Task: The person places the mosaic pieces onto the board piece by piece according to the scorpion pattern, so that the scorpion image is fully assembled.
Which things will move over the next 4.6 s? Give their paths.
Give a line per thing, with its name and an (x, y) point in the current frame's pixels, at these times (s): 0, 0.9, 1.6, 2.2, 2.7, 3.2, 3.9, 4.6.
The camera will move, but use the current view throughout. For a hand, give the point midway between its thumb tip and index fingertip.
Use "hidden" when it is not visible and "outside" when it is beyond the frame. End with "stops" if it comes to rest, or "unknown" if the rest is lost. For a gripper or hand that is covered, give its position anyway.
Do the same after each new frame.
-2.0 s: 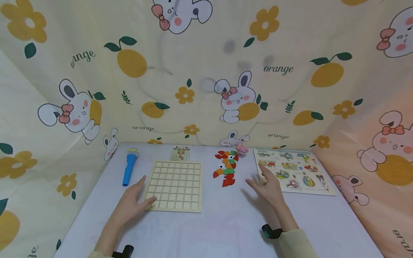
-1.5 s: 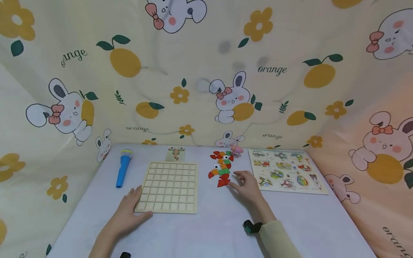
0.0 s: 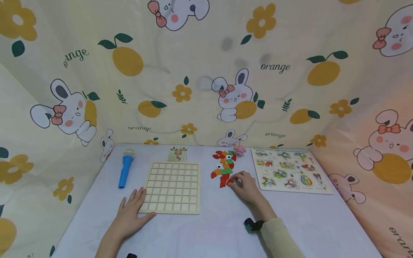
red quarter-circle mosaic piece: (230, 181) (211, 171) (197, 171) (195, 172) stops
right hand: (233, 182) (214, 172) (199, 171) (198, 172) (197, 171) (216, 162) (235, 165) (236, 166)

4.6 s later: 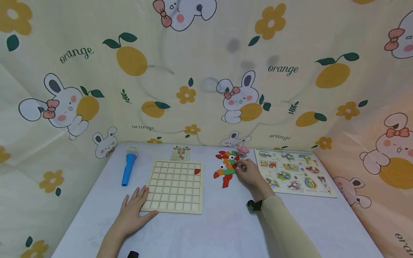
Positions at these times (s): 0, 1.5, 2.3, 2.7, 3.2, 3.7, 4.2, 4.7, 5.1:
red quarter-circle mosaic piece: (235, 166) (237, 169) (227, 166) (215, 166) (203, 167) (197, 166) (193, 165) stops
right hand: (239, 167) (240, 170) (228, 167) (217, 168) (206, 168) (199, 167) (194, 166) stops

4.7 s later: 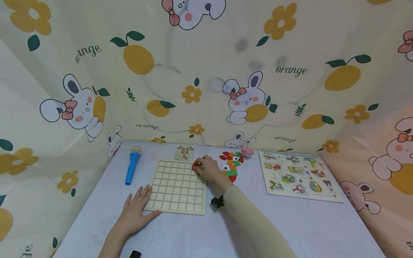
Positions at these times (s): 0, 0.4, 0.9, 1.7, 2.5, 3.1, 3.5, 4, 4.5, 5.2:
right hand: (197, 166) (198, 164) (198, 164) (198, 165) (198, 165) (198, 165) (199, 166) (200, 166) (199, 166) (205, 160)

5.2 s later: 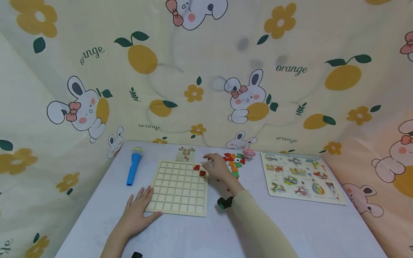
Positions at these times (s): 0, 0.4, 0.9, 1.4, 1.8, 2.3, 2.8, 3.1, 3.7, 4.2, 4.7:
green square mosaic piece: (236, 174) (236, 174) (236, 174) (236, 174) (235, 175) (235, 175) (237, 174) (235, 172) (212, 168) (200, 170) (197, 172)
right hand: (207, 161) (227, 162) (243, 165) (242, 173) (241, 175) (241, 176) (242, 175) (241, 172) (218, 169) (205, 170) (202, 173)

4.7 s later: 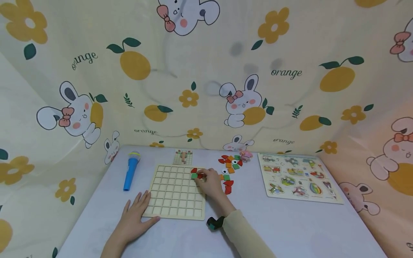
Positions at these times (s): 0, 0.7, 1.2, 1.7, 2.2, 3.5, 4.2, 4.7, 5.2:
right hand: (199, 176) (199, 175) (198, 175) (199, 175) (209, 169) (239, 161) (237, 164) (236, 168) (235, 167)

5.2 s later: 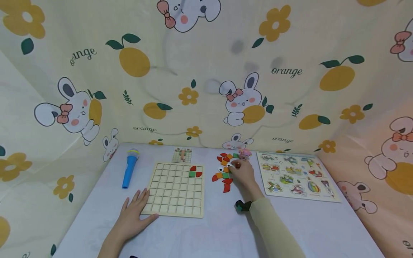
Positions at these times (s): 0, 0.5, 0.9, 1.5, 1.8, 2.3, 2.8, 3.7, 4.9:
white eye mosaic piece: (230, 165) (229, 164) (230, 164) (230, 164) (229, 163) (226, 161) (203, 163) (187, 167) (186, 168)
right hand: (234, 165) (234, 164) (233, 165) (234, 163) (234, 163) (230, 161) (207, 163) (190, 167) (190, 167)

